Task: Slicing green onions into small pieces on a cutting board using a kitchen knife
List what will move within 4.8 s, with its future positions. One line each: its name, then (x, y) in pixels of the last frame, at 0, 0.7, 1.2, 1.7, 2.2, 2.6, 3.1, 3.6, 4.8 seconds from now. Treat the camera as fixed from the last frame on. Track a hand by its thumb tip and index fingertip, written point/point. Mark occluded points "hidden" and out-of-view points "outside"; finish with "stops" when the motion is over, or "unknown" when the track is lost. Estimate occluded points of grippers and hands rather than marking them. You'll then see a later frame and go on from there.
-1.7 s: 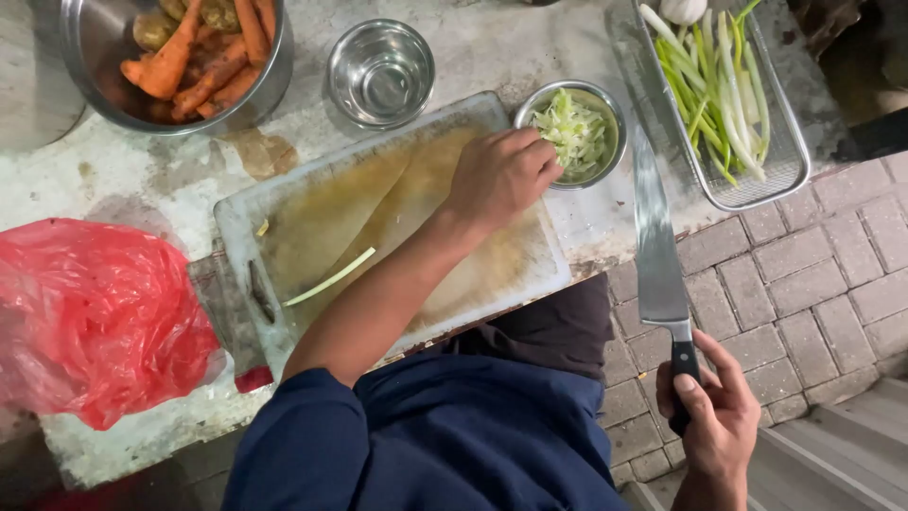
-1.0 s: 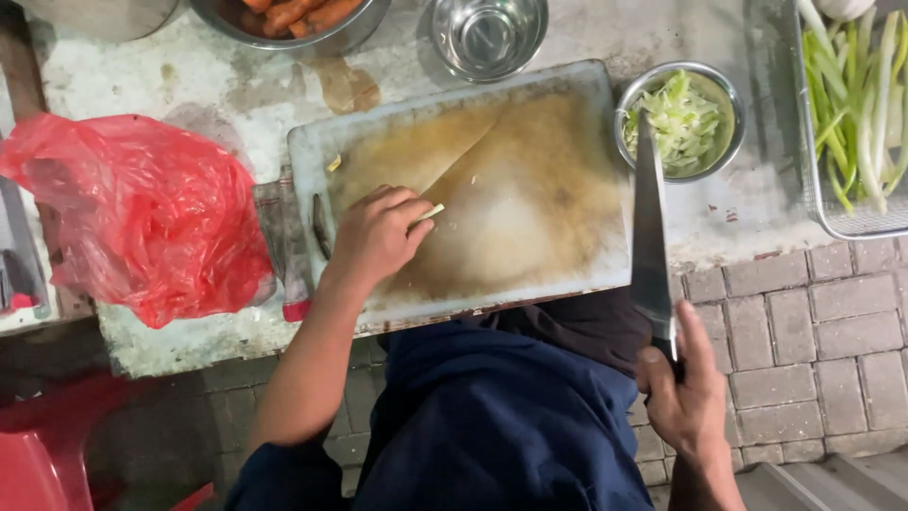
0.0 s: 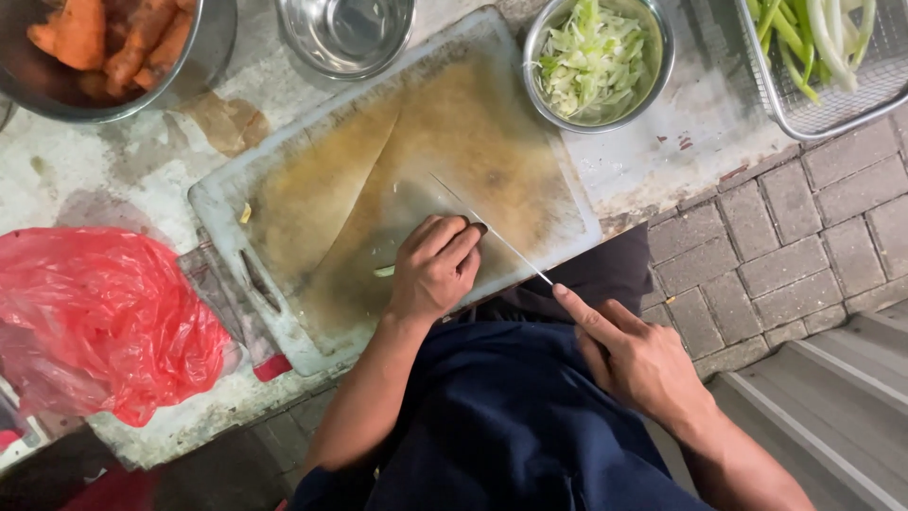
black-handled kitchen knife: (522, 257) (536, 278) (519, 261) (512, 255) (545, 281) (498, 244) (531, 264) (548, 283) (532, 273)
pale green onion stalk: (423, 261) (434, 238) (430, 246) (423, 265) (421, 260) (421, 252) (417, 258) stops
left hand: (466, 231)/(479, 237) (463, 224)/(477, 229) (460, 223)/(472, 227) (467, 233)/(464, 256) (458, 233)/(472, 242) (461, 234)/(473, 237) (458, 230)/(460, 252) stops
right hand: (589, 334)/(560, 291) (609, 354)/(583, 309) (589, 345)/(565, 294) (578, 331)/(556, 284) (617, 368)/(594, 319) (570, 316)/(531, 272) (605, 340)/(579, 297) (629, 363)/(600, 320) (605, 355)/(582, 307)

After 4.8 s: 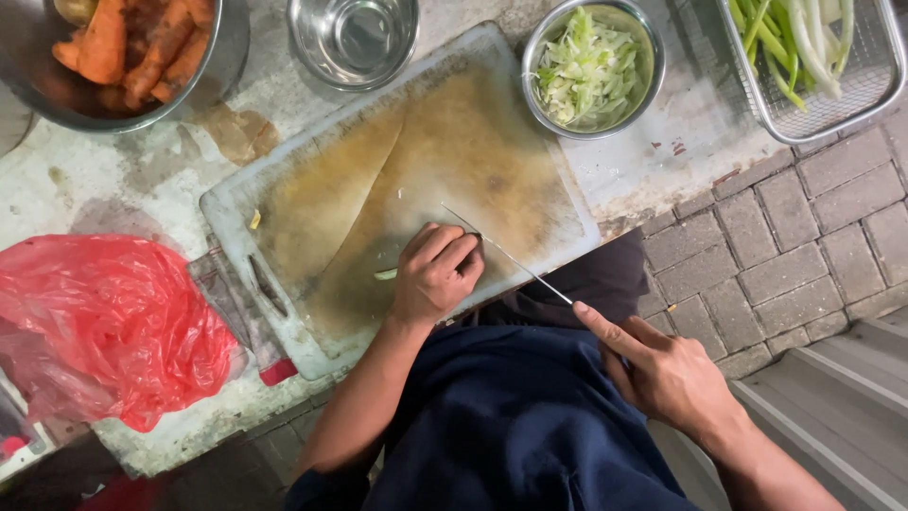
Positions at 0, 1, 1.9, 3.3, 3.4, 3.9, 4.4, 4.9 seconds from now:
black-handled kitchen knife: (533, 275) (542, 268) (538, 283) (532, 277) (540, 284) (491, 249) (453, 214) (491, 251)
right hand: (607, 355)/(582, 307) (613, 340)/(589, 299) (612, 360)/(586, 316) (603, 366)/(577, 306) (615, 374)/(586, 316) (553, 315)/(524, 271) (515, 272)/(478, 223) (560, 330)/(525, 270)

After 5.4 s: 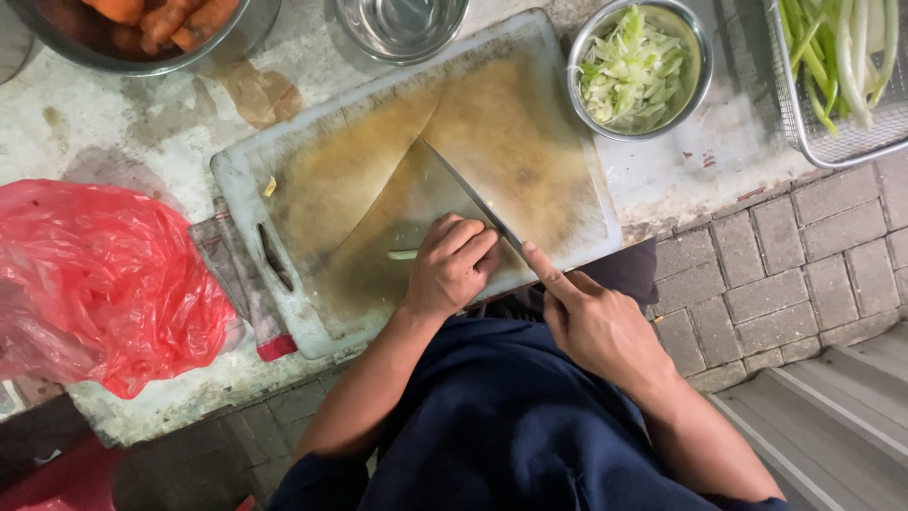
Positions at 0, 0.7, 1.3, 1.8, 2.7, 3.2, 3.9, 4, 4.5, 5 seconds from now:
black-handled kitchen knife: (497, 221) (480, 207) (505, 236) (475, 201) (514, 237) (479, 206) (494, 216) (505, 231) (489, 218) (459, 178)
right hand: (555, 298)/(528, 245) (538, 278)/(508, 221) (556, 316)/(533, 255) (531, 278)/(502, 221) (574, 328)/(549, 259) (536, 284)/(507, 230) (550, 292)/(520, 233) (562, 310)/(533, 249) (545, 295)/(519, 240) (514, 251)/(486, 196)

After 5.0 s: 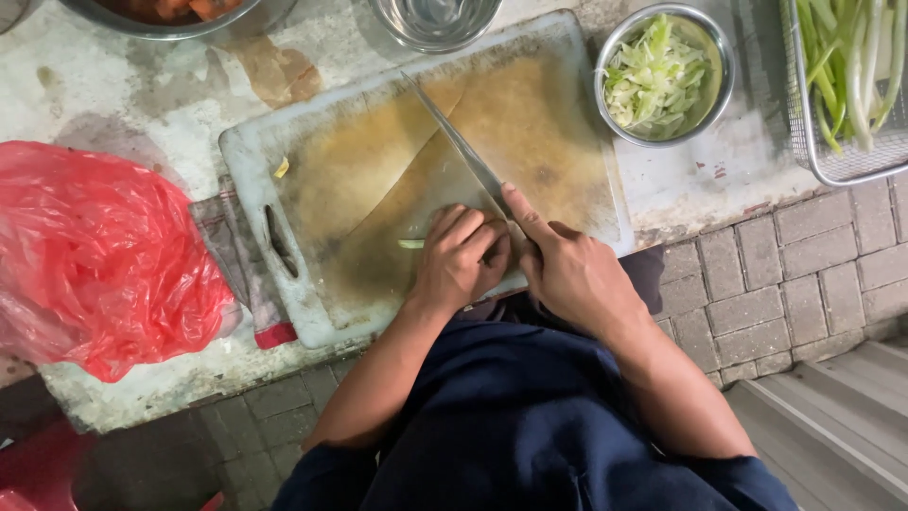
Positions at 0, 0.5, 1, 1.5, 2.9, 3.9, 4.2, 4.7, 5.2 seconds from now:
black-handled kitchen knife: (481, 172) (529, 234) (505, 214) (492, 182) (727, 153) (650, 282) (597, 296) (568, 287) (710, 236)
pale green onion stalk: (453, 240) (451, 238) (451, 233) (460, 247) hidden (475, 257) stops
left hand: (506, 231)/(505, 233) (497, 222)/(498, 237) (500, 223)/(496, 234) (508, 229)/(507, 233) (744, 190)/(777, 131) (500, 154)/(500, 153) (499, 191)/(517, 179) (526, 207)/(536, 196) (657, 83)/(666, 91)
right hand: (531, 249)/(507, 192) (583, 314)/(558, 250) (549, 300)/(536, 238) (535, 263)/(519, 200) (740, 238)/(778, 224) (690, 349)/(680, 309) (634, 354)/(624, 319) (610, 351)/(602, 315) (720, 326)/(733, 282)

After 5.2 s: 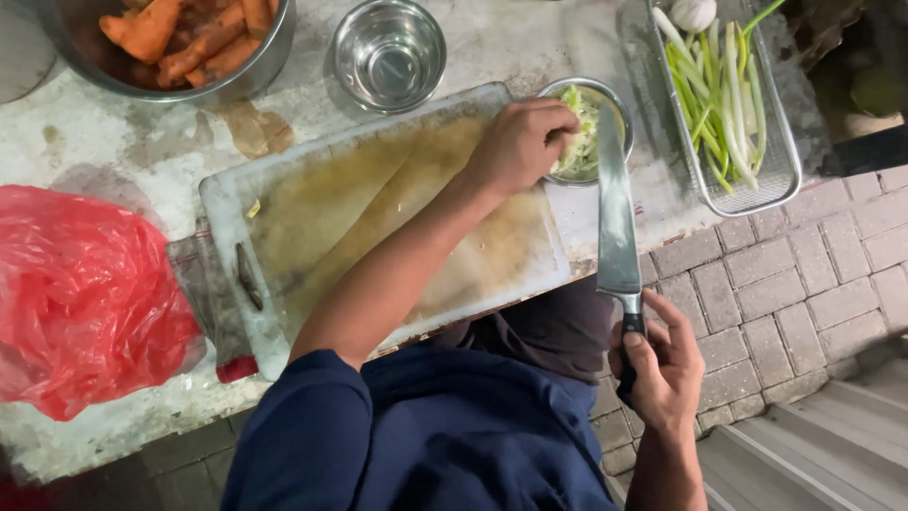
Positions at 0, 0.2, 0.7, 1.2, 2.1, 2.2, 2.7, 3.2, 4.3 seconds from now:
black-handled kitchen knife: (619, 255) (626, 263) (614, 247) (612, 229) (559, 339) (557, 340) (564, 332) (571, 325) (549, 283)
left hand: (562, 133)/(570, 139) (537, 119)/(551, 129) (567, 168)/(565, 144) (604, 118)/(608, 115) (482, 242)/(471, 244) (480, 239)/(467, 248) (443, 166)/(438, 184) (439, 158)/(438, 174) (433, 259)/(432, 253)
right hand: (633, 333)/(644, 296) (642, 340)/(649, 301) (632, 326)/(636, 282) (630, 308)/(636, 265) (604, 393)/(594, 357) (602, 392)/(591, 360) (603, 390)/(594, 354) (604, 381)/(597, 344) (574, 366)/(581, 321)

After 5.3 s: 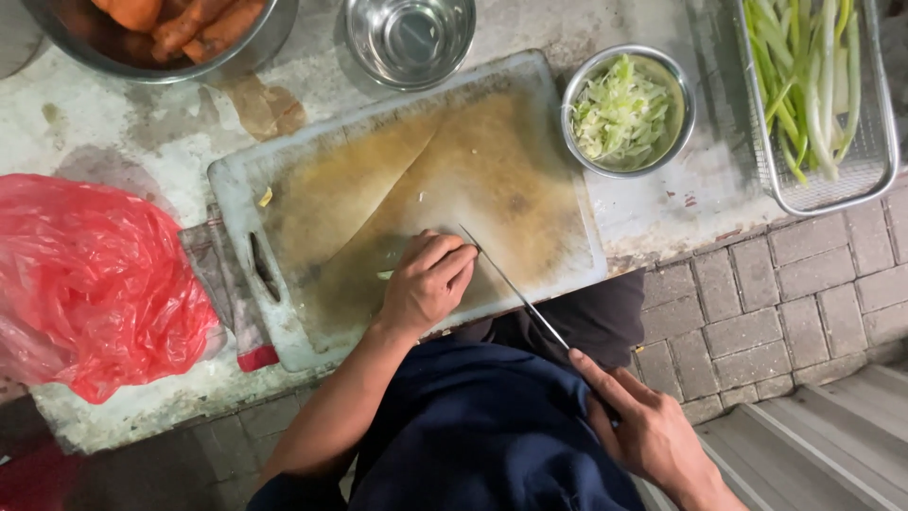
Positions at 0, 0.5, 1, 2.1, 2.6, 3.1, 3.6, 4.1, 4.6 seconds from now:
black-handled kitchen knife: (542, 321) (538, 313) (549, 326) (569, 329) (561, 339) (547, 324) (545, 320) (556, 341) (560, 344)
right hand: (594, 401)/(580, 354) (590, 396)/(576, 348) (603, 405)/(588, 366) (619, 404)/(606, 364) (614, 413)/(597, 376) (599, 402)/(585, 361) (592, 398)/(579, 360) (610, 413)/(593, 380) (615, 417)/(598, 384)

